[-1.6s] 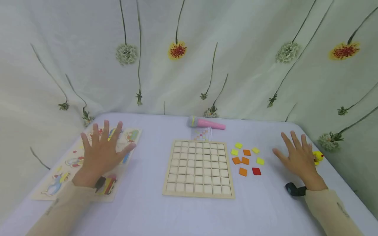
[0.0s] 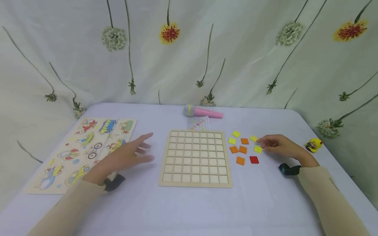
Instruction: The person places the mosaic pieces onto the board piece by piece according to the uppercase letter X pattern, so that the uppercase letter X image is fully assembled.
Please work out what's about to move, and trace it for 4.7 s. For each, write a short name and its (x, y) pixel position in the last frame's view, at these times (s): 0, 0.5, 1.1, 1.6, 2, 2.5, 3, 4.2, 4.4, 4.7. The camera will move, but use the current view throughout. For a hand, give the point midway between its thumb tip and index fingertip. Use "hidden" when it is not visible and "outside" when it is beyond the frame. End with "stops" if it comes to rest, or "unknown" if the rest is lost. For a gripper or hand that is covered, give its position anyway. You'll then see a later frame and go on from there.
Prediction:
yellow square mosaic tile: (258, 149) (258, 149) (257, 147) (256, 142) (252, 141) (244, 138) (232, 137) (201, 136) (198, 135) (192, 136)
left hand: (147, 145) (154, 156) (157, 163) stops
right hand: (252, 146) (250, 148) (250, 148) (250, 142) (246, 141) (237, 138) (226, 137) (195, 136) (192, 136) (187, 137)

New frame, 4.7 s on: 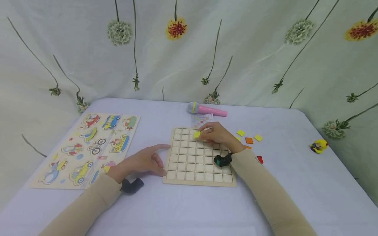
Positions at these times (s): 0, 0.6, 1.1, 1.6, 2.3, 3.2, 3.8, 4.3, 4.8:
yellow square mosaic tile: (197, 134) (187, 136) stops
orange square mosaic tile: (245, 160) (245, 160) (245, 160) (245, 160) (245, 160) (245, 160) (245, 160) (245, 159) (240, 152)
right hand: (191, 135) (181, 136) (180, 136) (181, 135) (198, 134) (235, 147) (238, 159) (239, 159) (235, 153)

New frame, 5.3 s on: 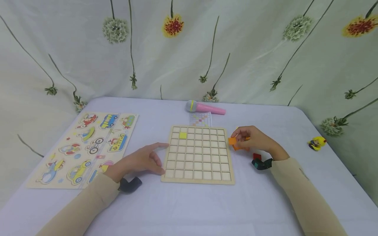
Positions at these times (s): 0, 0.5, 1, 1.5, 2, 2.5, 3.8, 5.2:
orange square mosaic tile: (232, 141) (223, 135) (216, 136) (213, 137) stops
yellow square mosaic tile: (256, 135) (256, 135) (256, 135) (256, 135) (256, 135) hidden (257, 135) (241, 128)
right hand: (226, 142) (217, 135) (210, 135) (207, 136) (208, 135) (220, 134) (250, 134) (235, 130)

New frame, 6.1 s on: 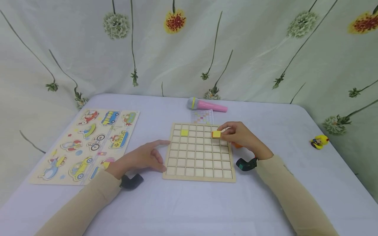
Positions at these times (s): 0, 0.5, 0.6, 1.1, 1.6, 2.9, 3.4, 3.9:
yellow square mosaic tile: (216, 134) (200, 138) (199, 138) (193, 139) stops
right hand: (211, 134) (195, 138) (193, 138) (189, 139) (189, 138) (229, 136) (233, 143) (233, 144)

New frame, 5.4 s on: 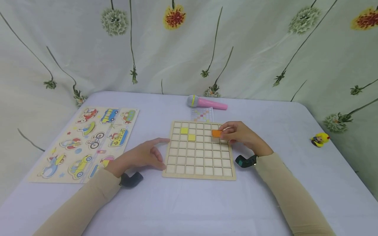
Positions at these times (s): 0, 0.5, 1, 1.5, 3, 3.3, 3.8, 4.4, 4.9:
orange square mosaic tile: (217, 134) (210, 138) stops
red square mosaic tile: (259, 153) (259, 153) (259, 153) (259, 153) (259, 153) (258, 154) (253, 153) (241, 144) (228, 141)
right hand: (211, 134) (203, 137) (202, 138) (209, 134) (251, 151) (250, 152) (248, 153) (235, 145) (222, 142)

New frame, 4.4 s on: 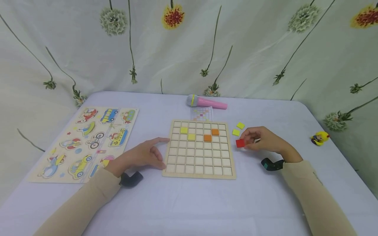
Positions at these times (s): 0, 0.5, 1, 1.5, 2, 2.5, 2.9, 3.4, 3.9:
red square mosaic tile: (240, 143) (227, 140) (212, 139) (205, 142) (199, 144) stops
right hand: (235, 144) (222, 141) (208, 140) (199, 143) (195, 145) (194, 145) (200, 142) (215, 135) (233, 133)

